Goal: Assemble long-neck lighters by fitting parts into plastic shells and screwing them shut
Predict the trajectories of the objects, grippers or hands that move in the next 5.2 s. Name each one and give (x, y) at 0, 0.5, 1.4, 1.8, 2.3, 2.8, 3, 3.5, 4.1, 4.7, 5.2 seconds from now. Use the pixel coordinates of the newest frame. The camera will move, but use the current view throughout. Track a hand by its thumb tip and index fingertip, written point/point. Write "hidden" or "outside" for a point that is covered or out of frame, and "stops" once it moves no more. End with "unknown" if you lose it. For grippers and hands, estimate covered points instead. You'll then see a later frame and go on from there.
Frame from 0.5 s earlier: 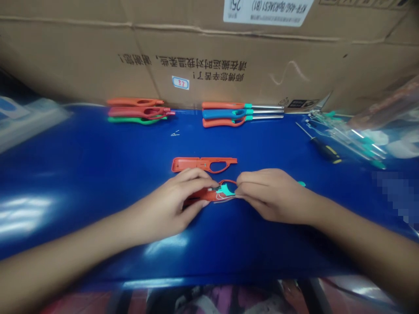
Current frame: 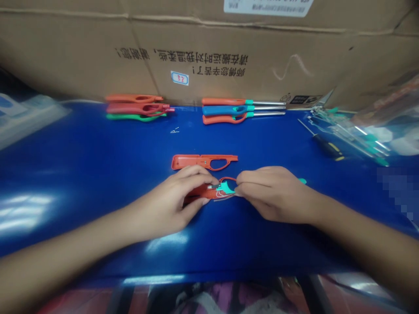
orange lighter body with long metal neck: (217, 191) (217, 192) (228, 187) (228, 184) (228, 183) (228, 184) (228, 184) (226, 189) (222, 193) stops
clear fuel tank: hidden hidden hidden hidden hidden hidden hidden (291, 124) (225, 189) (203, 177) (202, 186)
teal neck collar: (302, 181) (304, 182) hidden hidden (293, 175) (294, 175) (295, 175) (303, 178) stops
left hand: (207, 197)/(221, 187) (207, 198)/(221, 183) (199, 199)/(227, 186) (199, 198)/(230, 188) (197, 197)/(225, 189) (199, 196)/(225, 185) (200, 196)/(226, 185) (209, 196)/(229, 178) (227, 191)/(238, 182) (209, 178)/(216, 168) (212, 191)/(222, 178)
right hand: (244, 190)/(240, 198) (241, 193)/(240, 198) (255, 168)/(246, 167) (270, 144)/(262, 140) (342, 136)/(338, 135) (327, 132)/(332, 132) (326, 130)/(331, 129) (289, 126)/(286, 126) (225, 197)/(227, 189) (233, 195)/(228, 197) (234, 185)/(231, 189)

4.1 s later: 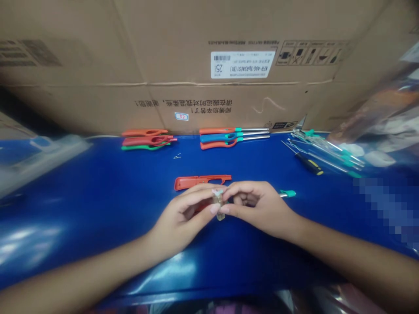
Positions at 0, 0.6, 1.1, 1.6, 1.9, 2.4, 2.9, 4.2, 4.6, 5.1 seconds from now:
clear fuel tank: (219, 204) (201, 196) (201, 203) (203, 205) stops
left hand: (220, 205)/(229, 198) (206, 196)/(212, 187) (210, 207)/(218, 196) (210, 210)/(219, 200) (209, 210)/(220, 200) (208, 211)/(219, 201) (209, 211)/(221, 200) stops
right hand: (218, 211)/(221, 205) (227, 210)/(224, 213) (228, 201)/(226, 205) (226, 202)/(227, 204) stops

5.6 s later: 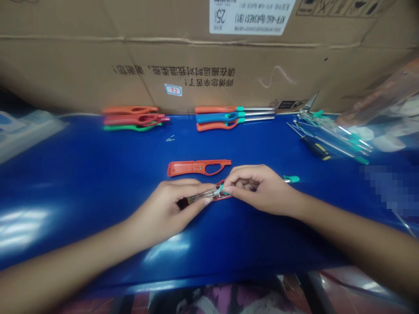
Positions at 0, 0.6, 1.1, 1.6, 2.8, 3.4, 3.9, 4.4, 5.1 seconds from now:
left hand: (210, 199)/(225, 188) (211, 200)/(225, 189) (212, 198)/(224, 187) (214, 197)/(223, 187) (216, 197)/(222, 186) (215, 197)/(222, 186) (215, 197)/(223, 187) (206, 201)/(212, 195) (202, 201)/(206, 201)
right hand: (224, 191)/(226, 194) (225, 191)/(226, 195) (225, 190)/(225, 193) (223, 187)/(222, 191) (222, 191)/(226, 191) (223, 190)/(225, 192) (222, 189)/(225, 193) (231, 196)/(218, 186) (234, 210)/(211, 195)

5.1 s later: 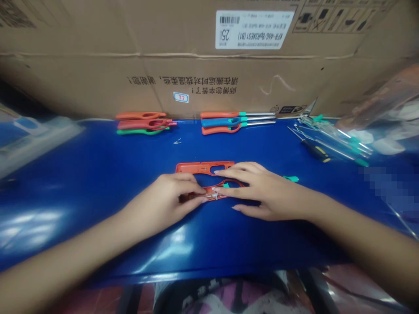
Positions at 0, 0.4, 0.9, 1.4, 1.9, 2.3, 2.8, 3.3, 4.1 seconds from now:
orange shell cover half: (204, 167) (204, 167) (204, 167) (204, 167) (203, 168) (202, 167) (219, 176) (217, 187) (221, 186)
left hand: (208, 199)/(211, 199) (207, 200)/(210, 201) (205, 200)/(210, 199) (205, 197)/(211, 191) (199, 186)/(203, 175) (189, 172)/(192, 164) (200, 178)/(208, 177) (210, 186)/(213, 182) (206, 196)/(213, 178)
right hand: (237, 208)/(216, 194) (236, 210)/(215, 197) (240, 192)/(226, 185) (237, 191)/(227, 187) (242, 178)/(233, 175) (251, 178)/(244, 178) (242, 181)/(230, 160) (236, 195)/(231, 176) (237, 193)/(235, 180)

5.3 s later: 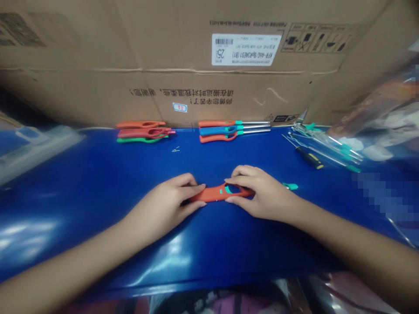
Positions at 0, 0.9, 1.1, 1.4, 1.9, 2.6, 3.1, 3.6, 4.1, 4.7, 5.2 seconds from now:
orange lighter body with long metal neck: (217, 196) (217, 194) (217, 195) (218, 197) (214, 193) (215, 196) (212, 195) (202, 176) (194, 164) (208, 191) (207, 189)
orange shell cover half: (216, 193) (216, 190) (216, 192) (216, 193) (214, 197) (215, 200) (213, 200) (203, 180) (195, 169) (208, 195) (207, 191)
teal plastic trigger: (228, 189) hidden hidden hidden (229, 193) (228, 191) (228, 190) (212, 176) (202, 164) (217, 188) (217, 189)
teal neck collar: (293, 187) (292, 176) (292, 177) (289, 175) (287, 175) (289, 184) (296, 171) (277, 158) (265, 150) (238, 183) (239, 183)
left hand: (204, 201)/(209, 191) (208, 202)/(207, 198) (208, 203)/(207, 199) (212, 204)/(209, 201) (209, 185)/(203, 205) (208, 209)/(218, 194) (207, 219)/(214, 174) (198, 187)/(202, 170) (192, 176)/(192, 161) (203, 199)/(211, 185) (207, 201)/(210, 193)
right hand: (228, 200)/(223, 184) (232, 192)/(228, 187) (227, 196)/(225, 191) (227, 197)/(229, 195) (222, 207)/(215, 184) (229, 203)/(223, 192) (243, 188)/(236, 181) (247, 170)/(244, 156) (261, 155)/(258, 148) (241, 185)/(234, 178) (239, 187)/(237, 183)

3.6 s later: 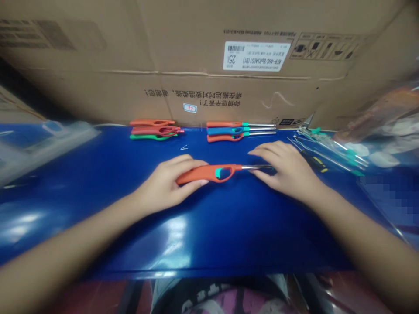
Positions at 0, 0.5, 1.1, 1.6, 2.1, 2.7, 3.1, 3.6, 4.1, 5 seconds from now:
orange lighter body with long metal neck: (209, 173) (203, 161) (215, 187) (214, 185) (216, 191) (221, 180) (227, 180) (225, 183) (219, 186) (228, 195)
orange shell cover half: (209, 177) (203, 165) (215, 191) (214, 187) (216, 194) (221, 184) (226, 185) (225, 187) (219, 191) (229, 199)
teal plastic trigger: (219, 174) (210, 161) (223, 185) (223, 185) (225, 191) (232, 179) (236, 182) (236, 183) (233, 185) (239, 192)
teal neck collar: (282, 159) (270, 151) (244, 181) (244, 181) (244, 186) (251, 175) (256, 177) (255, 178) (255, 179) (254, 182)
black and yellow screwdriver: hidden hidden hidden hidden hidden hidden hidden (311, 129) (221, 148) (258, 147)
small silver screw: (185, 146) (185, 146) (185, 146) (185, 146) (185, 146) (185, 146) (185, 146) (185, 146) (185, 146) (222, 171)
left hand: (206, 182)/(210, 167) (201, 172)/(200, 159) (210, 195)/(217, 182) (213, 196)/(216, 189) (217, 201)/(204, 210) (209, 188)/(212, 176) (208, 190)/(211, 177) (209, 192)/(212, 180) (207, 197)/(210, 185) (220, 216)/(220, 193)
right hand: (252, 170)/(250, 156) (266, 156)/(263, 149) (246, 183)/(240, 177) (244, 185)/(242, 182) (244, 189)/(242, 188) (248, 179)/(252, 177) (289, 148)/(298, 146) (303, 135)/(303, 135) (217, 152)/(216, 150) (266, 128)/(262, 141)

